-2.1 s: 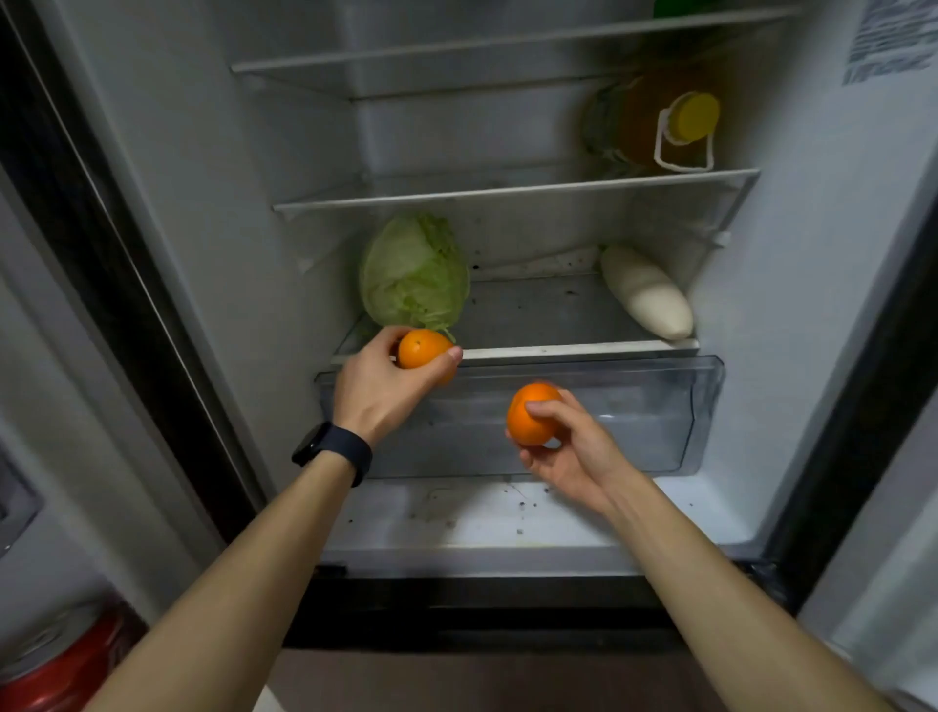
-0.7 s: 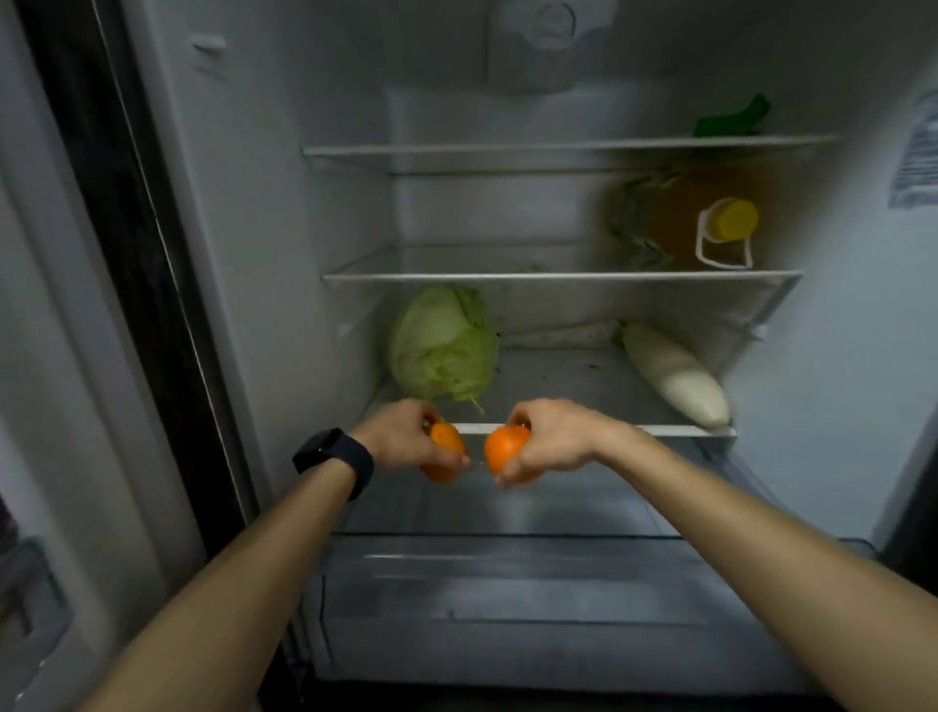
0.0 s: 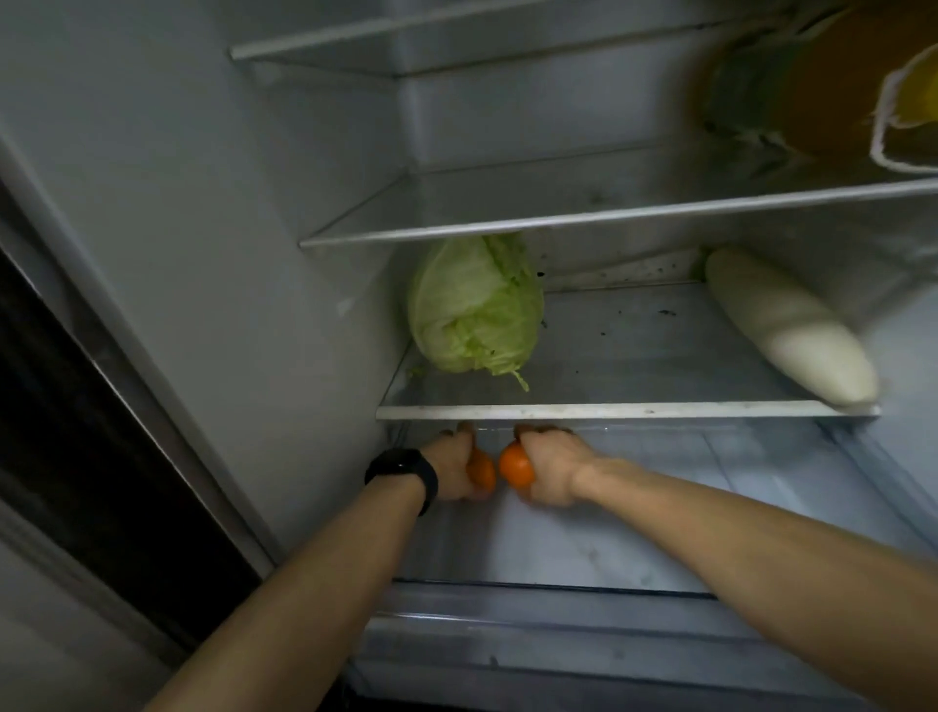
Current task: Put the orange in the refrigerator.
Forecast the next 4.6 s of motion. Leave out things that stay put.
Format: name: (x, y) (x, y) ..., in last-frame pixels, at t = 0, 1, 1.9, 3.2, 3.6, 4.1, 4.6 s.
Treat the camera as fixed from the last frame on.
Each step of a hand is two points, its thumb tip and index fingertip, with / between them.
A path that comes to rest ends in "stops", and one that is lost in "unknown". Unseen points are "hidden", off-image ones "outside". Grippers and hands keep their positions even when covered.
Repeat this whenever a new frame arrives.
orange: (479, 473) (478, 471) (481, 497) (481, 497) hidden hidden hidden
orange: (519, 465) (528, 476) (531, 489) (531, 489) hidden hidden hidden
left hand: (489, 491)/(468, 440) (491, 471)/(469, 461) (505, 604)/(491, 545) outside unknown
right hand: (517, 489)/(522, 445) (541, 506)/(557, 472) (641, 623)/(649, 567) outside unknown

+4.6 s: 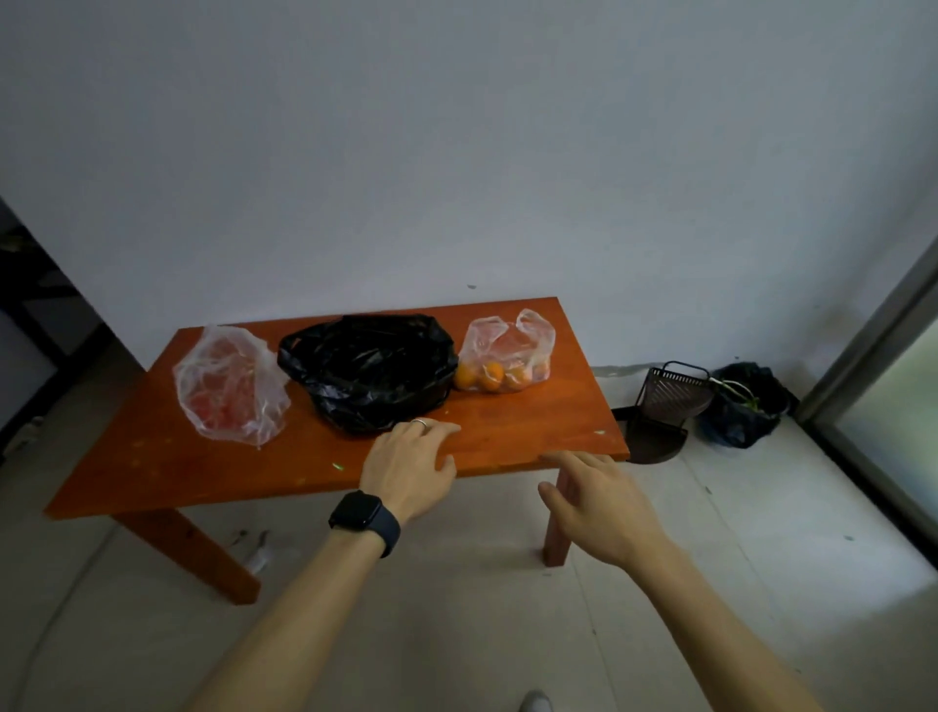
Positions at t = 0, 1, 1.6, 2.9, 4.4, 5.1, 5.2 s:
orange: hidden hidden hidden (507, 325) outside hidden hidden
left hand: (452, 452)/(458, 420) (501, 332)/(502, 338) (512, 359)/(516, 356) (511, 335)/(509, 323) outside unknown
right hand: (540, 483)/(538, 451) (509, 330)/(504, 321) (521, 355)/(527, 340) (534, 371)/(543, 345) outside unknown

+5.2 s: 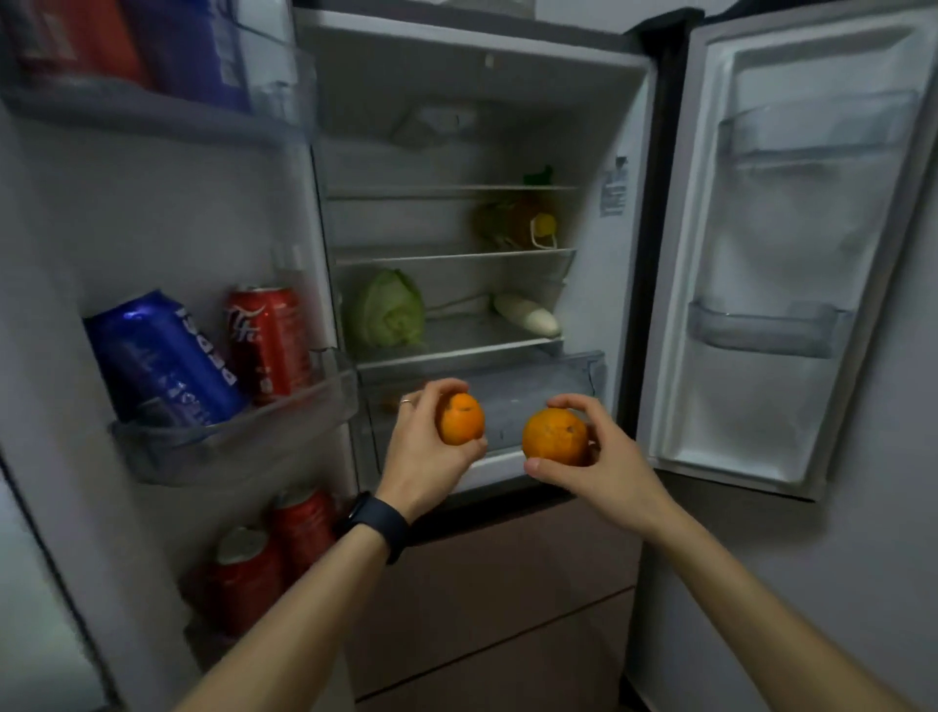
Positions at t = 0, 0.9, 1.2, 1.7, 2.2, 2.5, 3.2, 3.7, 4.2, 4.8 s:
orange: (459, 418) (410, 391) (405, 407) (404, 414) (400, 414) (405, 402) stops
orange: (555, 439) (449, 387) (434, 402) stops
left hand: (489, 440)/(466, 386) (420, 389)/(410, 373) (410, 407)/(411, 394) (415, 410)/(406, 398) (400, 412)/(403, 396) (418, 392)/(408, 392) (475, 442)/(461, 412) outside unknown
right hand: (528, 468)/(548, 404) (454, 389)/(443, 380) (447, 409)/(426, 390) (438, 409)/(427, 389) (445, 400)/(436, 388) (462, 376)/(461, 378) (531, 421)/(517, 401) outside unknown

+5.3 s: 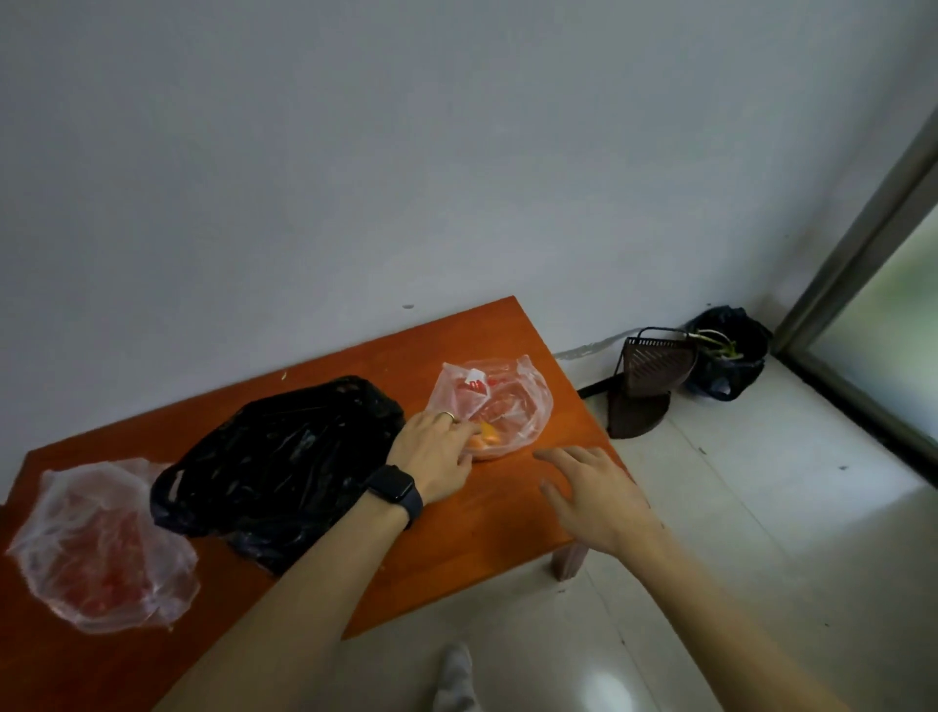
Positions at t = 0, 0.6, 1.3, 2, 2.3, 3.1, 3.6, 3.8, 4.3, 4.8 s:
orange: hidden hidden (426, 432) (445, 370) (555, 380) hidden hidden hidden hidden hidden
orange: (485, 435) (485, 435) (475, 437) (495, 395) (627, 445) hidden hidden hidden hidden hidden
clear plastic orange bag: (492, 405) (479, 400) (451, 426) (439, 392) (439, 392) hidden hidden hidden hidden hidden
left hand: (469, 447)/(481, 425) (450, 415)/(468, 402) (423, 449)/(441, 415) (455, 397)/(462, 363) (562, 417)/(581, 359) unknown
right hand: (540, 475)/(534, 446) (501, 397)/(501, 397) (461, 440)/(477, 409) (470, 400)/(502, 369) (588, 452)/(637, 411) unknown

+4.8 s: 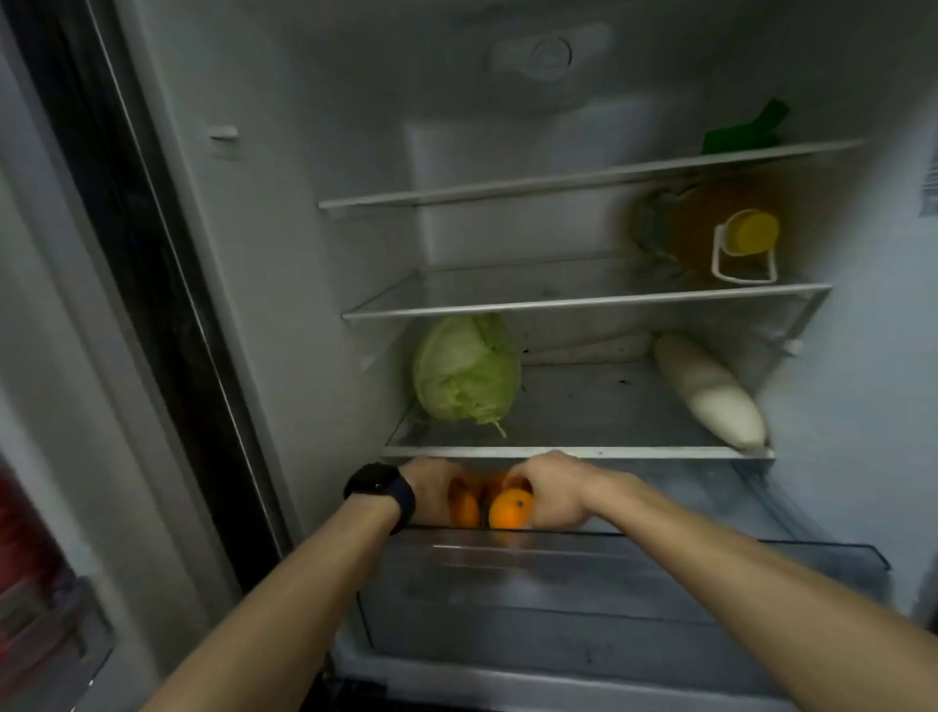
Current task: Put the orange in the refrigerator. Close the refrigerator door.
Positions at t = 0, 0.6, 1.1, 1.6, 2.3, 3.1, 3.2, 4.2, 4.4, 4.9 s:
orange: (463, 506) (447, 572) (450, 573) (444, 570) (445, 571) hidden hidden hidden hidden hidden
orange: (513, 512) (512, 565) (509, 566) (505, 568) (505, 568) hidden hidden hidden hidden hidden
clear refrigerator drawer: (601, 609) (601, 609) (601, 609) (601, 609) (601, 609) (566, 520) (566, 520) (481, 543) stops
left hand: (483, 515)/(473, 497) (476, 522)/(471, 496) (467, 550)/(472, 517) (466, 535)/(473, 528) (512, 475)/(495, 436) (497, 482)/(489, 448) (496, 484)/(486, 452) (633, 644)/(621, 559) outside unknown
right hand: (511, 526)/(502, 500) (511, 547)/(515, 542) unknown

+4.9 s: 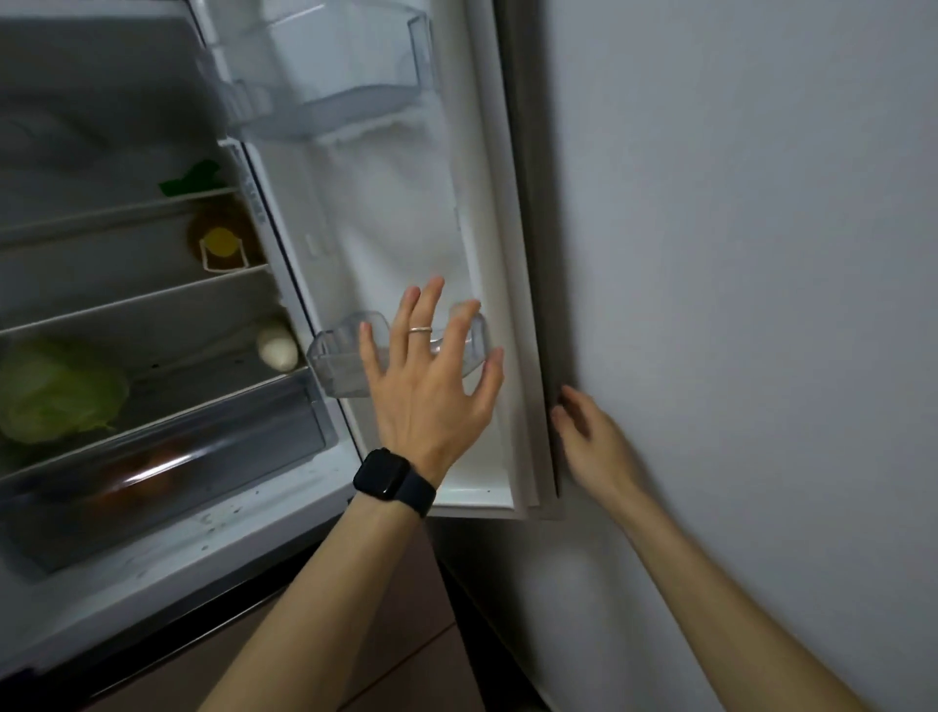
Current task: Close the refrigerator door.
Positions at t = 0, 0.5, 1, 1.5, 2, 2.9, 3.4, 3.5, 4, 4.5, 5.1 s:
refrigerator door with empty shelves: (396, 242) (378, 254) (333, 330) (209, 306) (232, 300) (116, 423) stops
left hand: (489, 353)/(470, 309) (452, 364)/(446, 320) (238, 437)/(221, 385) (181, 468)/(49, 426) (129, 446)/(68, 412) outside unknown
right hand: (555, 410)/(559, 388) (540, 441)/(552, 409) (440, 573)/(482, 479) (218, 631)/(236, 532) (212, 582)/(208, 513) outside outside outside outside outside outside/(52, 609)

